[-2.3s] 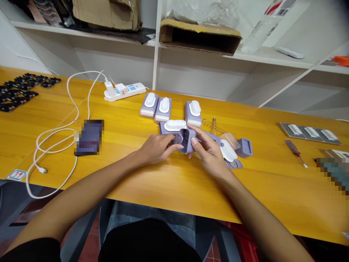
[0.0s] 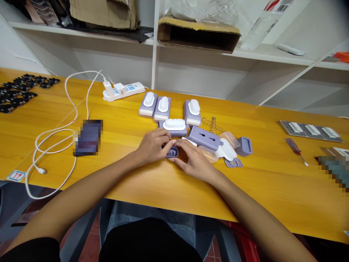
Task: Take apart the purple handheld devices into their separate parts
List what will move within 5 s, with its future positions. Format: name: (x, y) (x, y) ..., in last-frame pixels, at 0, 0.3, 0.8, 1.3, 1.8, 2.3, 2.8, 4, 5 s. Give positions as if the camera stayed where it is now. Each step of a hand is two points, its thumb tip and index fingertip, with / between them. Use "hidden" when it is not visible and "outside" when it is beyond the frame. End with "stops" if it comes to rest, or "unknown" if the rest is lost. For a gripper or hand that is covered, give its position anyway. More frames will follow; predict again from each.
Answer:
purple end cap: (172, 152) (172, 152) (171, 152) (171, 152) (171, 152) (171, 152) (181, 142) (211, 126) (207, 126)
left hand: (174, 140)/(169, 148) (177, 143)/(173, 149) (166, 152)/(166, 153) (168, 154)/(165, 156) (171, 141)/(167, 146) (174, 144)/(166, 147) (171, 134)/(169, 135) (169, 133)/(166, 135) (167, 137)/(170, 121)
right hand: (171, 158)/(170, 147) (172, 157)/(171, 149) (172, 157)/(171, 151) (173, 157)/(171, 150) (173, 158)/(171, 148) (177, 156)/(175, 145) (185, 147)/(184, 140) (211, 127)/(216, 128) (192, 137)/(191, 131)

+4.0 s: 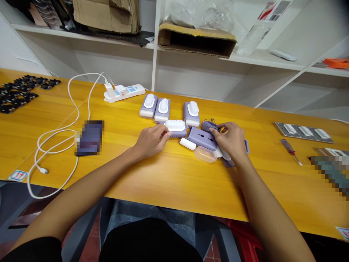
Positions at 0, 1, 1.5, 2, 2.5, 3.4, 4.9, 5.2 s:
white roller: (188, 144) (188, 144) (187, 151) (197, 134) (225, 127) (218, 130) (213, 127) (212, 128)
perforated purple housing: (176, 132) (173, 132) (168, 133) stops
left hand: (169, 133)/(166, 136) (167, 138)/(170, 122) (161, 139)/(166, 124) stops
right hand: (210, 128)/(214, 129) (191, 137)/(191, 132) (181, 154)/(182, 142) (191, 139)/(190, 137) (222, 120)/(222, 122) (215, 124)/(214, 123) (211, 128)/(213, 121) (213, 127)/(214, 122)

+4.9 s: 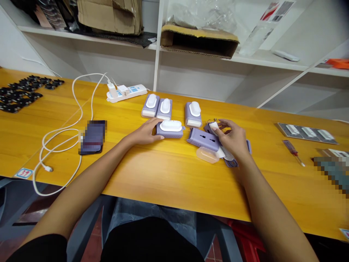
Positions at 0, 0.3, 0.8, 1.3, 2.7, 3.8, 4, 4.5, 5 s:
perforated purple housing: (170, 131) (170, 131) (161, 132) (169, 140) (183, 146) (184, 148) (185, 149) (184, 147) (183, 145)
white oval brush: (171, 126) (171, 126) (170, 134) (180, 143) (197, 144) (198, 144) (197, 143) stops
left hand: (164, 138)/(166, 122) (164, 139)/(166, 123) (167, 125)/(165, 114) (177, 123)/(174, 126) (182, 159)/(193, 130) (184, 160)/(192, 133) (183, 159)/(192, 133) (185, 159)/(191, 131) (184, 156)/(191, 129)
right hand: (213, 128)/(215, 121) (214, 127)/(216, 122) (193, 137)/(194, 129) (168, 167)/(184, 128) (197, 149)/(184, 131) (194, 140)/(182, 137) (194, 140)/(182, 137) (194, 140)/(184, 133) (196, 137)/(187, 131)

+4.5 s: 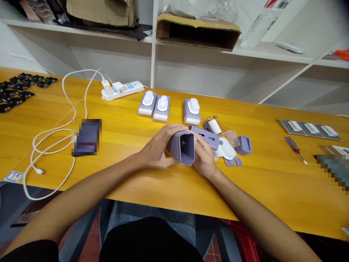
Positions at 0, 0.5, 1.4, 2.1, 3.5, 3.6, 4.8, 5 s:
perforated purple housing: (182, 147) (180, 145) (165, 122) (174, 134) (186, 132) (186, 132) (201, 139) (201, 138)
white oval brush: (195, 141) (195, 140) (182, 151) (191, 149) (187, 152) stops
left hand: (182, 159)/(188, 130) (181, 156)/(188, 129) (177, 139)/(161, 108) (176, 145)/(179, 118) (180, 149)/(181, 123) (180, 149)/(182, 123) (176, 141)/(180, 122) (175, 140)/(179, 126)
right hand: (191, 139)/(181, 132) (194, 136)/(185, 130) (178, 159)/(171, 140) (188, 150)/(179, 138) (205, 130)/(201, 139) (203, 130)/(201, 141) (212, 124)/(212, 130) (212, 124)/(212, 130)

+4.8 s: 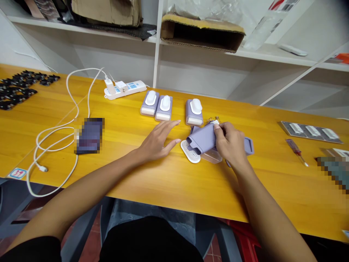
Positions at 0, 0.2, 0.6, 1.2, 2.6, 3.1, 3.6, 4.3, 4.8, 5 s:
perforated purple housing: (203, 139) (204, 139) (206, 141) (199, 144) (253, 132) (246, 129) (238, 126) stops
purple handheld device with white brush: (194, 112) (194, 112) (194, 112) (194, 112) (194, 112) (194, 112) (194, 112) (194, 112) (191, 112) (185, 112)
left hand: (178, 141)/(183, 122) (178, 140)/(182, 126) (173, 136)/(175, 130) (172, 137)/(172, 135) (172, 137)/(172, 135) (172, 137)/(172, 136) (172, 137)/(172, 137) stops
right hand: (215, 125)/(214, 131) (214, 125)/(214, 131) (217, 123)/(217, 126) (184, 153)/(185, 132) (247, 129)/(264, 129) unknown

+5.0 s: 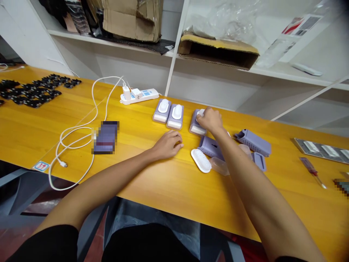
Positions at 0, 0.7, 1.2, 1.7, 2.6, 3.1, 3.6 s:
purple handheld device with white brush: (199, 122) (196, 120) (194, 138) (185, 145) (178, 142) (175, 143) (175, 141)
left hand: (183, 145)/(182, 146) (182, 143)/(182, 143) (178, 136)/(179, 137) (164, 114)/(165, 118) (166, 115)/(173, 121) (178, 121)/(176, 130) unknown
right hand: (199, 116)/(204, 114) (192, 114)/(204, 110) (197, 133)/(199, 131) (193, 138)/(182, 138) (168, 155)/(182, 134) (169, 157)/(182, 133) (163, 162)/(182, 132)

